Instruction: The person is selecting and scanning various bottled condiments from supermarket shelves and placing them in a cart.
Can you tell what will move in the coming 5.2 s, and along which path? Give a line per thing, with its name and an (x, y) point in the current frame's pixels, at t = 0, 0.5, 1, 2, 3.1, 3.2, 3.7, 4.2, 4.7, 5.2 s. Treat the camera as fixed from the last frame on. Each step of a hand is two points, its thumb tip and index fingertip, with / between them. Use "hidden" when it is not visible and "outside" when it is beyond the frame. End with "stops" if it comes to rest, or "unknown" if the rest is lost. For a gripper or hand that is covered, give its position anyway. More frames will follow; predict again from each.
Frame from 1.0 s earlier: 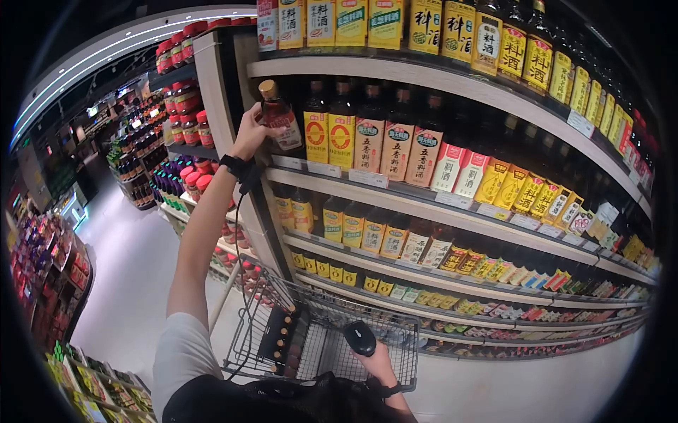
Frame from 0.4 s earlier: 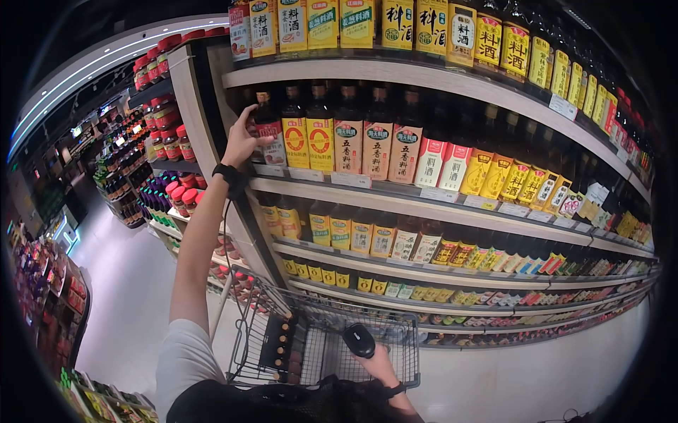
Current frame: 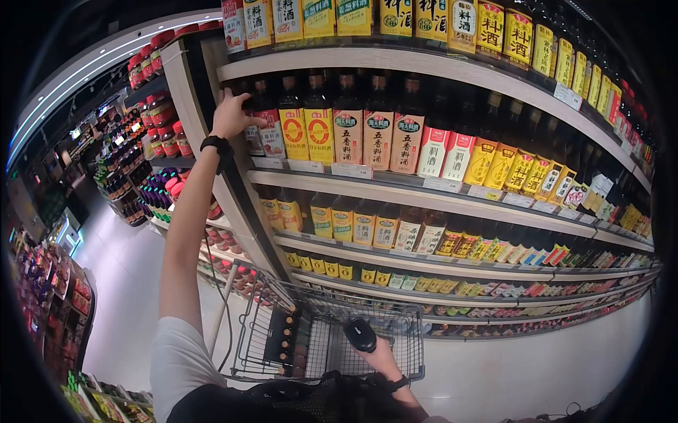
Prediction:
black handheld barcode scanner: (360, 335) (363, 335) (363, 337) (381, 345) (397, 378) (402, 383) outside outside (409, 420) (457, 417)
metal wire shopping cart: (325, 332) (325, 332) (325, 332) (325, 332) (338, 350) (341, 355) (337, 384) (358, 400) (394, 405) (455, 402)
left hand: (263, 125)/(248, 95) (270, 120)/(256, 102) (275, 106)/(253, 110) (267, 171)/(256, 150) (296, 390)/(288, 390) (299, 395)/(289, 392) (240, 380)/(229, 365) (261, 410)/(256, 394) outside/(295, 420) outside
right hand: (354, 348)/(359, 338) (357, 347)/(361, 339) (358, 350)/(363, 341) (380, 360)/(384, 355) (393, 390)/(399, 382) (398, 394)/(405, 384) outside outside outside/(412, 422) outside/(458, 421)

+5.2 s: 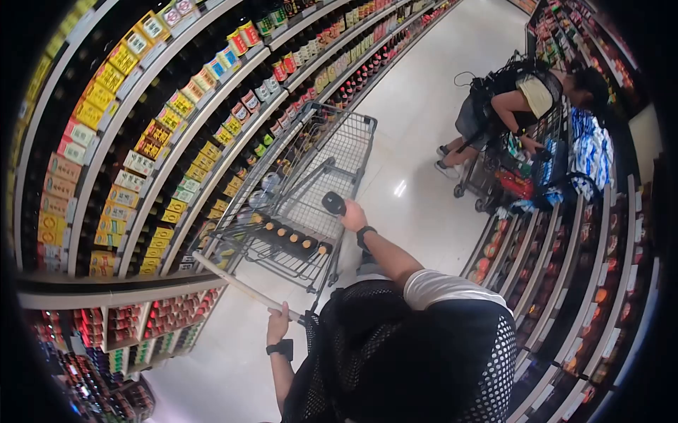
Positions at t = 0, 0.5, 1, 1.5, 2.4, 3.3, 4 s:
black handheld barcode scanner: (334, 204) (370, 162) (377, 156) (383, 128) (421, 63) (446, 31) (456, 15)
metal wire shopping cart: (305, 201) (338, 142) (362, 97) (381, 66) (419, 31) (430, 8) outside
left hand: (284, 302)/(274, 311) (290, 247)/(286, 244) (316, 174)/(308, 151) (355, 122)/(346, 114) (403, 58)/(392, 53) (430, 25)/(422, 21) (443, 12)/(435, 8)
right hand: (341, 215)/(341, 205) (372, 175)/(377, 164) (378, 168)/(383, 156) (379, 135)/(387, 132) (421, 69)/(427, 64) (443, 34)/(448, 32) (455, 18)/(458, 16)

